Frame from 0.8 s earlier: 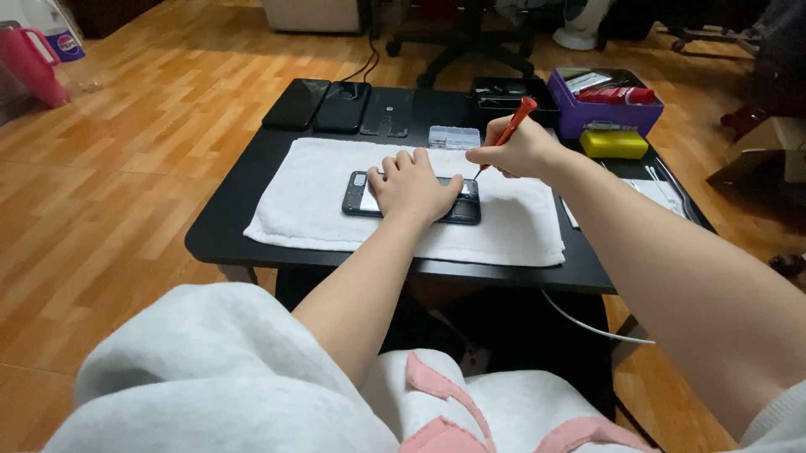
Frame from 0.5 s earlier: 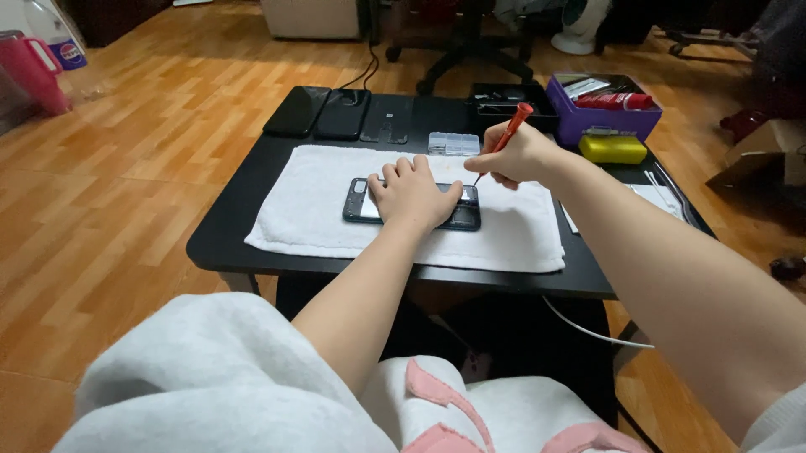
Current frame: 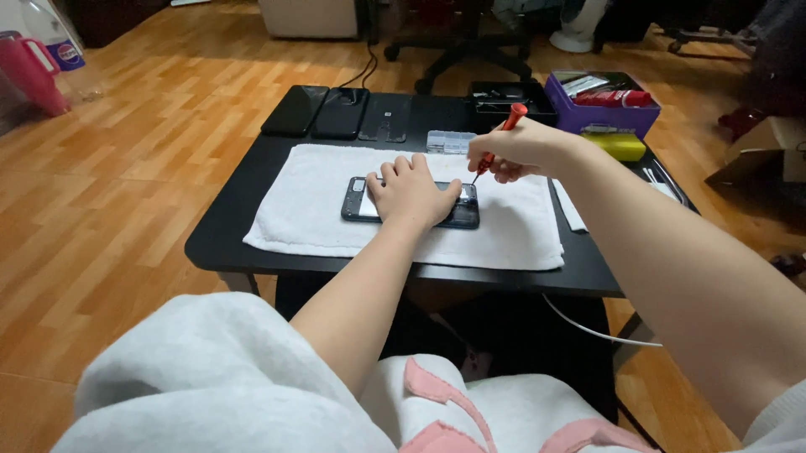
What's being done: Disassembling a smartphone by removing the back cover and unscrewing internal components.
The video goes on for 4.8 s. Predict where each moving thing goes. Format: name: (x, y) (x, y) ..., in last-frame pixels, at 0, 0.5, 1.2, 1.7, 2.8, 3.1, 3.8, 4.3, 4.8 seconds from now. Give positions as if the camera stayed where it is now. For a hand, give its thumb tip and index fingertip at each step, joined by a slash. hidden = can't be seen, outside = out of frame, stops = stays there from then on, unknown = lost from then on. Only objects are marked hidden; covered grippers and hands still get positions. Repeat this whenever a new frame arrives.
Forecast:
right hand: (470, 164)/(472, 169) (481, 165)/(484, 163) (475, 174)/(469, 175) (481, 168)/(489, 167) (471, 164)/(472, 168) (478, 178)/(477, 169) (474, 170)/(467, 177) (480, 172)/(484, 169) (488, 182)/(475, 175)

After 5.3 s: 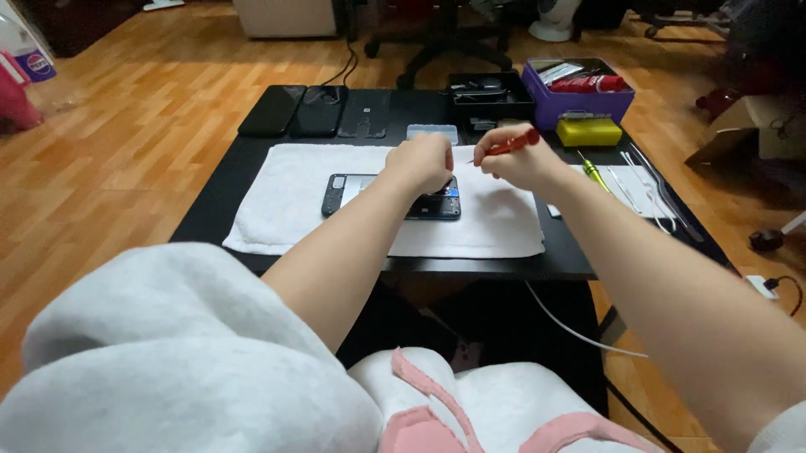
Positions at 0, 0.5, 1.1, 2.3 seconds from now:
red precision screwdriver: (506, 147) (507, 172) (485, 180) (479, 184)
left hand: (451, 172)/(449, 171) (452, 165)/(454, 165) (452, 174)/(454, 174) (453, 189)/(451, 185)
right hand: (482, 170)/(470, 163) (476, 176)/(474, 165) (459, 186)/(469, 172) (453, 189)/(467, 175)

